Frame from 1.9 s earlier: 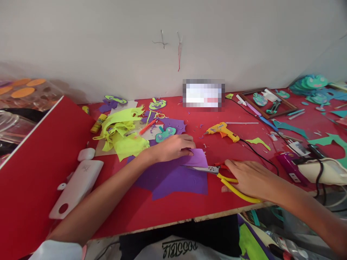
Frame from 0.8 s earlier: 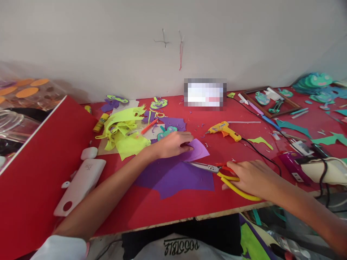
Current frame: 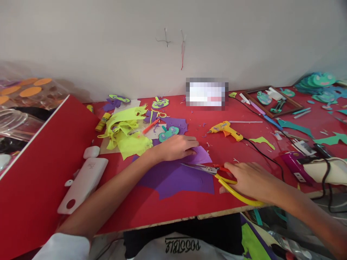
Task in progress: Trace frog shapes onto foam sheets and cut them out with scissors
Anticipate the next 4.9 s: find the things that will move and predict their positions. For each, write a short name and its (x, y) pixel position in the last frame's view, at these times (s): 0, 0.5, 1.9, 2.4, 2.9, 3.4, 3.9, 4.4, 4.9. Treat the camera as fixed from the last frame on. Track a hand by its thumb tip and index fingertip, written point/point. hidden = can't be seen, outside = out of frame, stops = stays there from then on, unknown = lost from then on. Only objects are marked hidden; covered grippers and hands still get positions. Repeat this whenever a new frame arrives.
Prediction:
yellow and red handled scissors: (220, 174) (213, 175) (217, 174) (218, 172) (213, 172) (210, 169) (220, 148) (210, 145) (204, 146)
large purple foam sheet: (177, 177) (176, 177) (178, 171) (182, 169) (177, 169) (169, 168) (169, 171) (162, 178) (156, 179)
small purple foam piece: (198, 156) (198, 150) (195, 143) (191, 136) (185, 135) (178, 132) (172, 135) (168, 143) (164, 142)
left hand: (193, 151)/(191, 153) (193, 147)/(188, 148) (189, 138)/(189, 140) (188, 132)/(185, 137) (182, 146)/(183, 134) (173, 131)/(175, 126) (168, 136)/(168, 138) (166, 140)/(170, 139) (160, 139)/(167, 138)
right hand: (218, 185)/(228, 174) (209, 181)/(224, 176) (215, 179)/(230, 177) (217, 178)/(229, 176) (211, 181)/(223, 174) (210, 178)/(220, 169) (221, 156)/(229, 144) (212, 148)/(213, 138) (206, 147)/(212, 143)

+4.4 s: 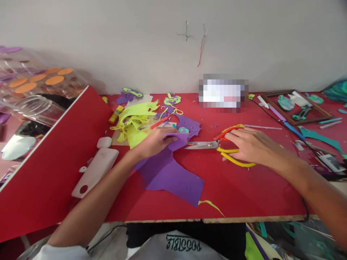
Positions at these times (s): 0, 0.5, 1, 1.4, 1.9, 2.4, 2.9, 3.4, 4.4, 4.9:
yellow and red handled scissors: (221, 147) (214, 147) (215, 148) (209, 148) (210, 150) (206, 150) (201, 151) (204, 153) (200, 158) (201, 159)
large purple foam sheet: (169, 175) (163, 175) (163, 176) (163, 179) (161, 180) (159, 184) (160, 183) stops
small purple foam piece: (178, 140) (173, 139) (171, 140) (170, 142) (166, 142) (164, 146) (159, 145) (154, 142) (155, 147) (156, 145)
left hand: (176, 137)/(181, 137) (171, 136)/(177, 135) (165, 138)/(173, 136) (165, 141)/(172, 137) (163, 138)/(167, 136) (161, 141)/(160, 142) (157, 142)/(156, 143) (153, 141)/(152, 142) (152, 144)/(150, 146) (152, 143)/(150, 145)
right hand: (222, 151)/(225, 140) (217, 149)/(223, 145) (218, 155)/(223, 145) (211, 154)/(216, 146) (211, 157)/(223, 150) (208, 158)/(217, 150) (202, 159)/(207, 149) (207, 160)/(214, 152) (202, 171)/(210, 161) (201, 168)/(215, 163)

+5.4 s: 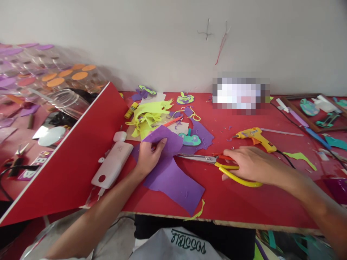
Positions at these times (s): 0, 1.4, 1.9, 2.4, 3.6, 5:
yellow and red handled scissors: (219, 162) (213, 160) (220, 150) (229, 139) (216, 137) (220, 129)
large purple foam sheet: (171, 182) (170, 181) (172, 187) (184, 147) stops
small purple foam piece: (166, 140) (171, 144) (180, 149) (201, 151) (188, 110) (190, 77)
left hand: (164, 139)/(162, 142) (166, 141)/(164, 142) (180, 153)/(182, 151) (188, 147)/(200, 140) (183, 113)/(189, 107) (194, 81)/(191, 86)

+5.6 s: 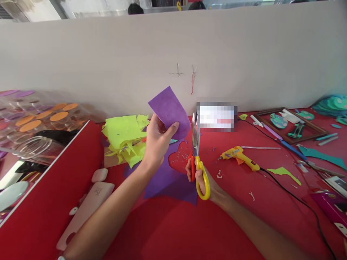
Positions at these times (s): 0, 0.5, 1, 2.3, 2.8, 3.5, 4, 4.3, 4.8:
left hand: (180, 123)/(172, 117) (177, 122)/(171, 120) (178, 123)/(172, 120) (183, 125)/(178, 132) (181, 125)/(171, 136) (178, 124)/(174, 134) (176, 122)/(174, 131) (178, 122)/(172, 133) (176, 121)/(167, 135)
right hand: (199, 169)/(188, 169) (196, 170)/(191, 173) (195, 171)/(184, 169) (196, 170)/(192, 174) (193, 170)/(194, 176) (191, 170)/(194, 177) (189, 168)/(195, 177) (189, 169)/(194, 177) (191, 171)/(195, 177)

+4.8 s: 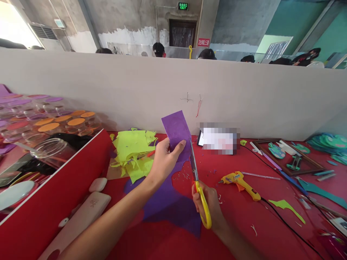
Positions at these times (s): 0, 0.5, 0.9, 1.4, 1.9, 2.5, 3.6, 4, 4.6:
small purple foam piece: (177, 135) (187, 141) (190, 145) (184, 145) (182, 145) (189, 153) stops
left hand: (185, 140)/(175, 151) (192, 149)/(184, 157) (193, 151)/(184, 160) (190, 145)/(183, 153) (187, 143)/(179, 152) (194, 152)/(183, 160) (192, 149)/(183, 156) stops
right hand: (193, 191)/(196, 200) (198, 192)/(187, 191) (199, 190)/(191, 192) (193, 189)/(194, 196) (193, 188)/(195, 199) (198, 190)/(190, 188) (198, 188)/(190, 190) (200, 187)/(194, 191) (199, 188)/(197, 193)

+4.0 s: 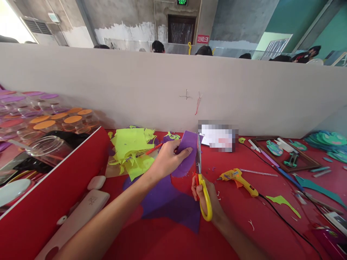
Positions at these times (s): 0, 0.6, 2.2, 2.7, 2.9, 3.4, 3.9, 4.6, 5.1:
small purple foam piece: (186, 153) (185, 151) (184, 142) (181, 140) (179, 139) (180, 147) (169, 141) (173, 139) (174, 139)
left hand: (192, 148)/(184, 155) (191, 147)/(183, 154) (185, 141)/(181, 136) (182, 139)/(177, 132) (180, 135)/(173, 127) (198, 154)/(194, 153) (186, 140)/(178, 154) (187, 143)/(179, 151) (189, 147)/(182, 153)

